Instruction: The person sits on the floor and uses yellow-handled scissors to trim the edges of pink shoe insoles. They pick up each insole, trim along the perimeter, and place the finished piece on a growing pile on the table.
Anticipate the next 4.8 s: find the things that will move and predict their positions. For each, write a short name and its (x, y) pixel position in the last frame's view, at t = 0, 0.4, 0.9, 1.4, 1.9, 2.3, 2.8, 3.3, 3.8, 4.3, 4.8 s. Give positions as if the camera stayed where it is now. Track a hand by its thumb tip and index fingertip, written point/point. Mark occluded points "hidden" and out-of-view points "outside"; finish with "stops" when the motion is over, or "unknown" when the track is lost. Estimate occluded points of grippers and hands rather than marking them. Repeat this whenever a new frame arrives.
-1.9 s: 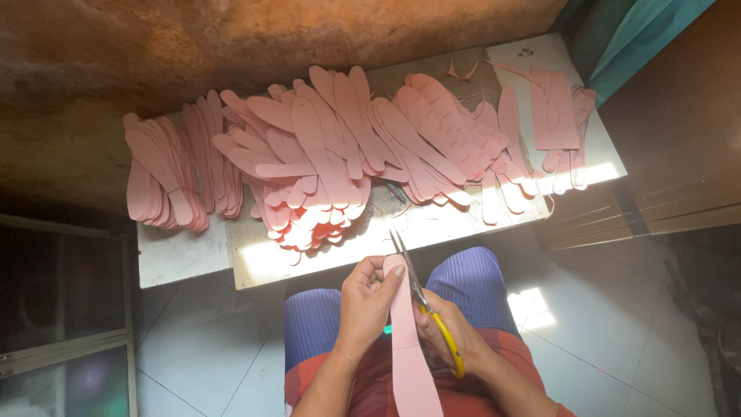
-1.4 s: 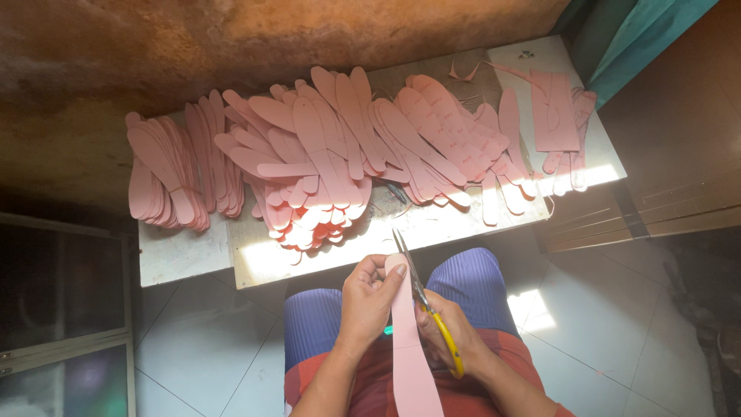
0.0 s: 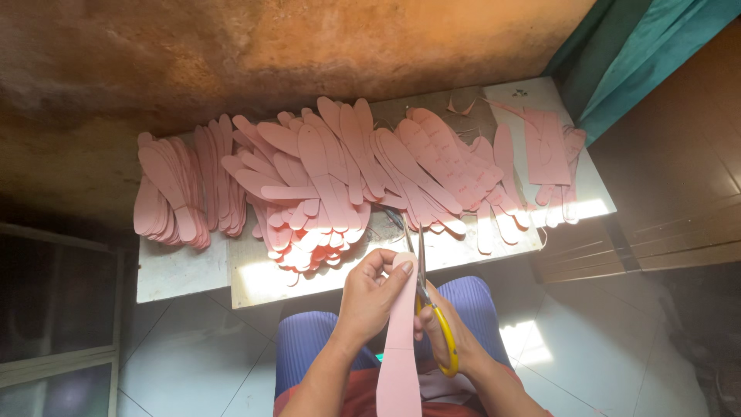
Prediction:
yellow-handled scissors: (426, 301) (426, 301) (419, 307) (421, 314) (423, 319) (432, 292) (431, 298) (426, 304) stops
pink shoe insole: (399, 345) (399, 344) (384, 351) (374, 357) (362, 362) (350, 306) (340, 305) (335, 306) (330, 302) stops
left hand: (406, 265)/(406, 266) (405, 264)/(405, 266) (402, 272)/(400, 271) (399, 281)/(399, 278) (399, 291)/(398, 291) (412, 277)/(408, 243) (405, 265)/(407, 249) (400, 265)/(401, 250) (404, 271)/(406, 258) (401, 273)/(405, 261) (399, 275)/(405, 263)
right hand: (428, 314)/(401, 277) (427, 308)/(399, 295) (425, 317)/(400, 317) (424, 323)/(408, 327) (429, 335)/(416, 337) (436, 290)/(410, 306) (438, 304)/(407, 302) (432, 312)/(408, 314) (434, 312)/(412, 322) stops

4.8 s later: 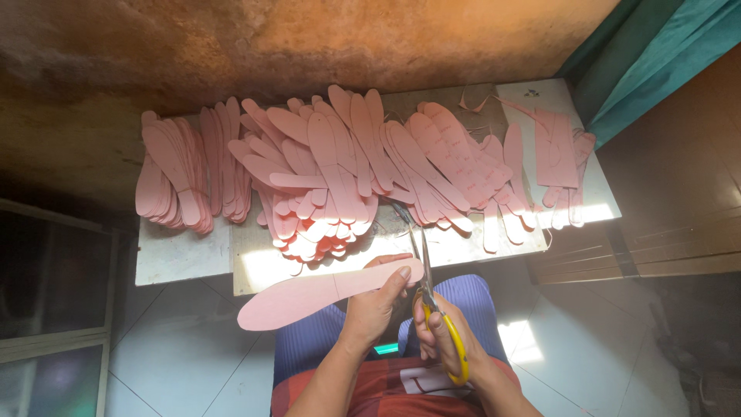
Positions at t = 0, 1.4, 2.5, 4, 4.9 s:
pink shoe insole: (330, 291) (330, 257) (342, 214) (362, 200) (312, 156)
left hand: (405, 270)/(410, 259) (412, 273)/(403, 258) (406, 267)/(398, 252) (408, 271)/(403, 251) (350, 227)/(329, 198)
right hand: (437, 313)/(417, 320) (438, 320)/(415, 315) (428, 319)/(414, 313) (428, 323)/(422, 319) (416, 317)/(410, 327)

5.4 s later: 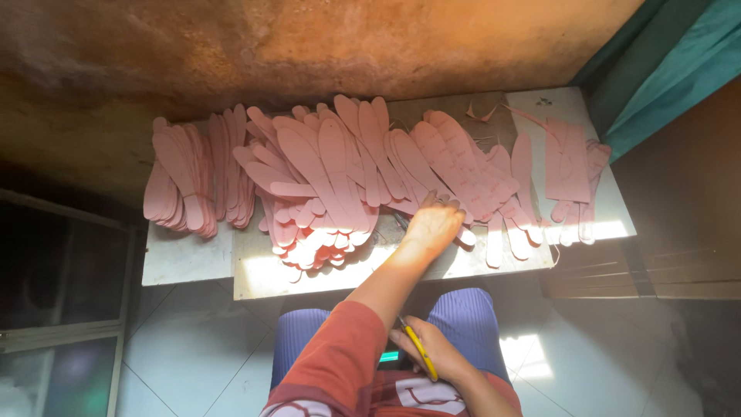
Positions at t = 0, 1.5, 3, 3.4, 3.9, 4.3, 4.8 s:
yellow-handled scissors: (413, 338) (414, 324) (425, 345) (430, 348) (437, 313) (436, 318) (435, 323)
pink shoe insole: (421, 170) (365, 367) (350, 390) (353, 389) (348, 339) (337, 303) (334, 309)
left hand: (463, 221)/(464, 211) (377, 289)/(380, 281) (392, 317)/(398, 304) (395, 318)/(402, 306) (409, 307)/(400, 258) (409, 277)/(410, 257) (405, 287)/(413, 270)
right hand: (391, 334)/(398, 340) (411, 330)/(393, 327) (410, 360)/(415, 354) (419, 363)/(429, 359) (434, 318)/(415, 323) (430, 320)/(415, 323) (440, 335)/(416, 331)

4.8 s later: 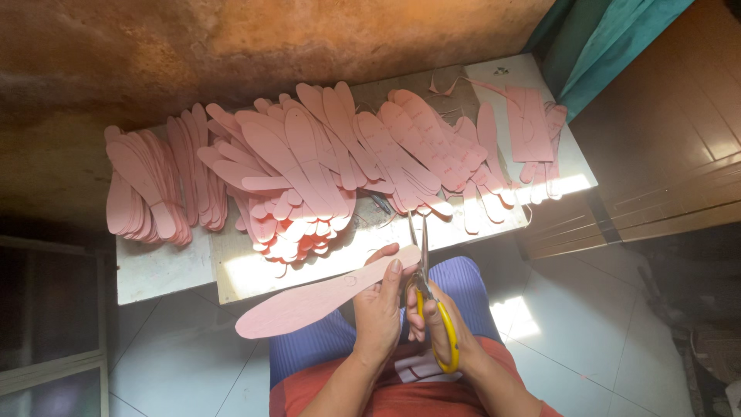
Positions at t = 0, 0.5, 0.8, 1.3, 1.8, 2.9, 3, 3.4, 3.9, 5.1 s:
yellow-handled scissors: (427, 294) (427, 295) (427, 294) (427, 295) (436, 288) (423, 297) (423, 297) (424, 297) (418, 296) (459, 281)
pink shoe insole: (326, 295) (328, 299) (324, 296) (320, 291) (313, 274) (312, 271) (312, 270) (312, 270) (270, 181) (292, 163)
pink shoe insole: (398, 154) (398, 154) (398, 154) (398, 154) (398, 154) (398, 154) (398, 154) (398, 154) (398, 154) (397, 255)
left hand: (393, 264)/(399, 247) (393, 268)/(395, 250) (391, 269)/(394, 251) (391, 267)/(393, 250) (387, 265)/(391, 251) (384, 261)/(379, 251) (384, 262)/(379, 252) (385, 263)/(379, 253) (322, 216)/(308, 215) (401, 178)/(404, 166)
right hand: (434, 303)/(410, 305) (432, 304)/(411, 310) (434, 305)/(408, 305) (434, 306)/(413, 310) (440, 300)/(418, 302) (428, 306)/(404, 310) (427, 309)/(405, 309) (421, 308)/(413, 311) (407, 305)/(414, 315) (458, 288)/(433, 282)

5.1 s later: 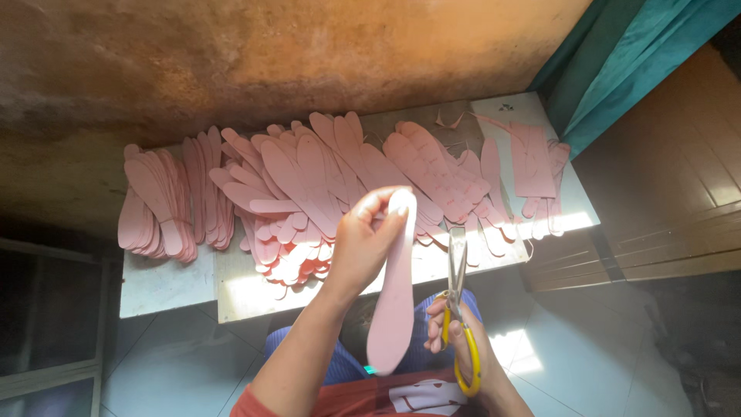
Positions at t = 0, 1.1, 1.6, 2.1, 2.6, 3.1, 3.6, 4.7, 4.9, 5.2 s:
yellow-handled scissors: (456, 313) (416, 336) (416, 336) (419, 334) (422, 335) (426, 333) (460, 286) (417, 321) stops
pink shoe insole: (395, 284) (376, 375) (379, 376) (381, 375) (375, 377) (369, 374) (389, 365) (320, 315) stops
left hand: (402, 209)/(406, 197) (388, 300)/(392, 294) (390, 300)/(394, 295) (393, 300)/(396, 297) (397, 303)/(400, 297) (397, 302)/(400, 297) (400, 308)/(417, 294) (373, 287)/(384, 269) stops
right hand: (455, 320)/(431, 312) (411, 350)/(398, 343) (414, 352)/(406, 346) (417, 351)/(411, 351) (420, 350)/(409, 342) (422, 351)/(424, 351) (435, 296)/(418, 302) (412, 325)/(397, 328) stops

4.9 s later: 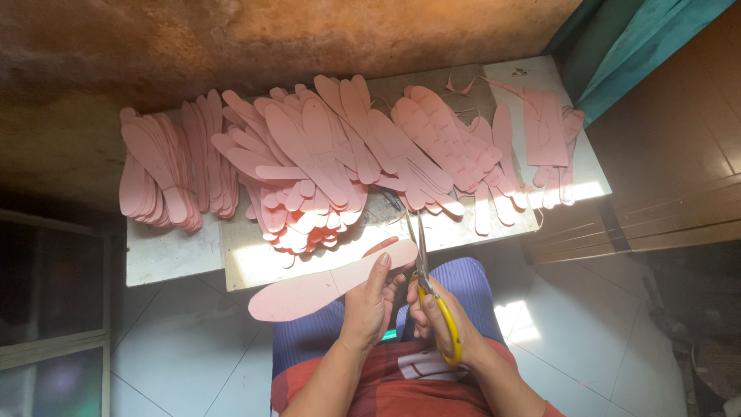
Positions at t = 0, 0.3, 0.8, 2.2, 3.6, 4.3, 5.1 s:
yellow-handled scissors: (427, 291) (427, 290) (429, 292) (421, 282) (449, 273) (411, 310) (426, 297)
pink shoe insole: (331, 284) (332, 284) (328, 290) (288, 197) (305, 167) stops
pink shoe insole: (410, 152) (410, 152) (410, 152) (410, 152) (387, 243) (363, 350) (387, 339)
left hand: (384, 257)/(393, 240) (385, 257)/(393, 240) (385, 259)/(393, 243) (345, 207)/(349, 218) (385, 200)/(380, 189) (386, 282)/(389, 272) (405, 268)/(405, 261)
right hand: (428, 293)/(409, 300) (424, 295)/(410, 301) (423, 295)/(417, 306) (423, 284)/(407, 301) (449, 273)/(427, 280) (409, 325)/(392, 312) (420, 305)/(412, 305)

